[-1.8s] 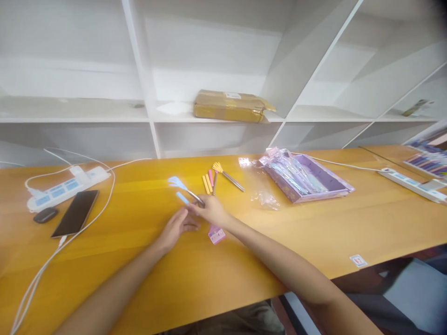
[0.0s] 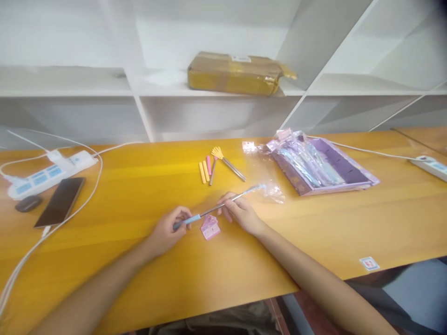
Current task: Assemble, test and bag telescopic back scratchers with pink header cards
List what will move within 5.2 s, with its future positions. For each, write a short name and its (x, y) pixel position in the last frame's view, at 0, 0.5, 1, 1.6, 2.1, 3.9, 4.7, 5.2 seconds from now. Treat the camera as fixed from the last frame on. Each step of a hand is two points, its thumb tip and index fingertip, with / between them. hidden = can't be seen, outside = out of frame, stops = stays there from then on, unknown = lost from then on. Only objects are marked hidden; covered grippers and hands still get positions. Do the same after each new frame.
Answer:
telescopic metal back scratcher with blue claw: (220, 206) (216, 157) (193, 141) (194, 151) (197, 159) (193, 176) (189, 183) (181, 165)
light blue handle grip: (187, 221) (172, 177) (146, 154) (148, 159) (161, 165) (169, 176) (176, 183) (160, 168)
left hand: (189, 226)/(191, 220) (175, 182)/(170, 178) (148, 161)/(144, 157) (150, 165)/(150, 161) (166, 167)/(163, 168) (181, 181)/(174, 166) (164, 180)/(164, 189) (141, 171)/(147, 177)
right hand: (226, 199)/(220, 205) (222, 151)/(212, 158) (249, 127)/(234, 123) (244, 131)/(245, 146) (241, 138)/(242, 155) (216, 178)/(224, 181) (212, 178)/(211, 179) (223, 159)/(213, 159)

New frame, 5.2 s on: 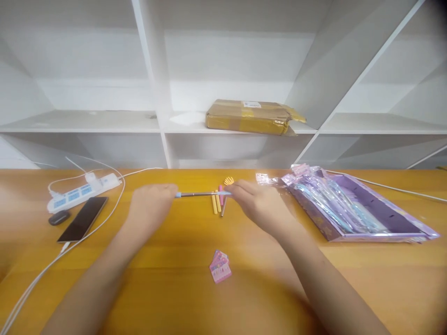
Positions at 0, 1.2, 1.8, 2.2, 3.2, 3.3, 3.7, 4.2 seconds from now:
telescopic metal back scratcher with blue claw: (196, 195) (212, 170) (235, 168) (237, 169) (195, 204) stops
light blue handle grip: (177, 195) (124, 177) (129, 176) (134, 177) (184, 205) stops
left hand: (160, 196)/(164, 202) (120, 178)/(118, 183) (130, 169)/(125, 182) (127, 175)/(126, 184) (171, 206)/(174, 213) stops
right hand: (236, 193)/(227, 192) (308, 169)/(301, 163) (334, 165)/(332, 163) unknown

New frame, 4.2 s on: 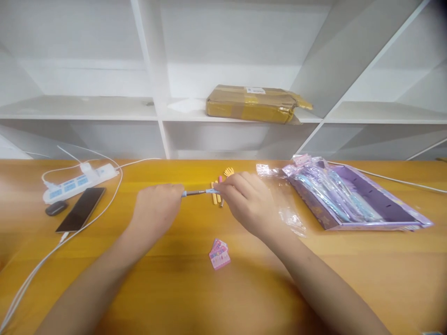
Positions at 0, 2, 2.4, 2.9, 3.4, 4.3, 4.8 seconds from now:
telescopic metal back scratcher with blue claw: (195, 193) (213, 152) (223, 154) (218, 154) (200, 183) (201, 194) (200, 194)
light blue handle grip: (184, 194) hidden (121, 162) (116, 162) (178, 187) (189, 194) hidden
right hand: (222, 189)/(217, 189) (328, 143)/(328, 143) (336, 144)/(335, 143) (328, 144)/(325, 145) (233, 178)/(230, 184) (222, 190)/(222, 195) (219, 192)/(223, 197)

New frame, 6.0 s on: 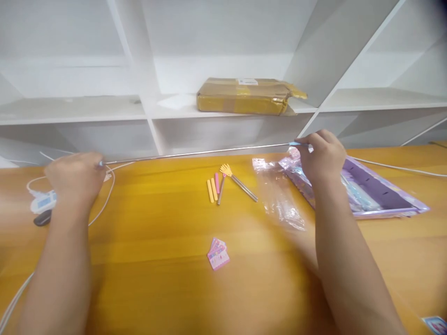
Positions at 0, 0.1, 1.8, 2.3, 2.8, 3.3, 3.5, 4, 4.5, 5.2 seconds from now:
telescopic metal back scratcher with blue claw: (203, 154) (203, 156) (214, 168) (190, 206) (194, 208) (197, 157) (198, 156) (207, 153) (190, 198) (205, 200)
light blue handle grip: (101, 164) (107, 168) (132, 184) (143, 212) (146, 211) (92, 172) (93, 172) (109, 173) (143, 205) (198, 208)
left hand: (94, 164)/(95, 172) (100, 166)/(99, 174) (122, 186)/(121, 197) (171, 209)/(174, 214) (179, 208)/(178, 214) (90, 170)/(86, 179) (95, 169)/(90, 180) (113, 172)/(109, 181) (174, 201)/(174, 207) (197, 209)/(195, 209)

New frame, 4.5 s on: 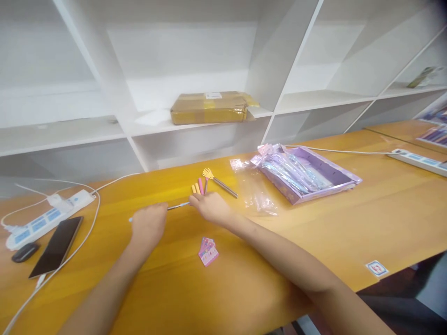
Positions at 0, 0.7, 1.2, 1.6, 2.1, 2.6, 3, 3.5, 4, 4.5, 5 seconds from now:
telescopic metal back scratcher with blue claw: (176, 206) (190, 205) (192, 206) (193, 206) (195, 208) (202, 230) (227, 213) (216, 229) (214, 232) (212, 233) (206, 241)
light blue handle grip: (131, 220) (184, 214) (185, 213) (186, 212) (190, 223) (196, 248) (217, 231) hidden hidden hidden hidden
clear plastic sleeve bag: (253, 187) (253, 187) (255, 182) (254, 176) (241, 177) (186, 247) (180, 244) (161, 231) (165, 230) (169, 229) (180, 235)
left hand: (161, 211)/(162, 217) (183, 215)/(182, 215) (184, 217)/(183, 214) (184, 217)/(184, 215) (197, 222)/(201, 225) (208, 252)/(211, 257) (203, 246)/(204, 250) (183, 224)/(181, 234) unknown
right hand: (193, 204)/(194, 206) (260, 188)/(272, 187) (265, 191)/(268, 192) (275, 185)/(271, 188) (252, 182)/(247, 183) (216, 222)/(217, 232) (228, 211)/(224, 220) (219, 229)/(219, 240) (215, 230)/(222, 242) (214, 231)/(219, 243) (209, 236)/(206, 213)

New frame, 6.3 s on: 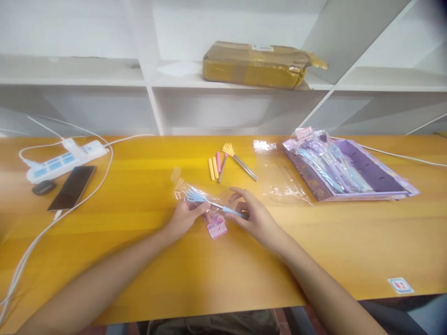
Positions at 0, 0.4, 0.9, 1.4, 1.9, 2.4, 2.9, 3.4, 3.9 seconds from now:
telescopic metal back scratcher with blue claw: (217, 205) (208, 197) (206, 196) (201, 198) (202, 199) (197, 199) (201, 192) (194, 188) (199, 195)
light blue handle grip: (234, 212) (224, 204) (221, 204) (217, 207) (217, 208) (212, 213) (209, 209) (203, 204) (206, 207)
clear plastic sleeve bag: (194, 195) (187, 185) (189, 186) (184, 190) (181, 188) (189, 192) (200, 194) (192, 188) (195, 191)
left hand: (209, 203)/(209, 213) (199, 192)/(200, 201) (203, 196)/(204, 202) (213, 208)/(218, 219) (199, 193)/(202, 198) (217, 216)/(219, 216) (217, 219)/(218, 222) (213, 211)/(213, 214) (212, 210)/(220, 218)
right hand: (227, 212)/(228, 191) (236, 209)/(239, 220) (232, 210)/(237, 222) (227, 214)/(229, 224) (225, 218)/(223, 220) (221, 226)/(231, 221) (217, 231)/(219, 217) (225, 232)/(220, 230) (224, 223)/(225, 221)

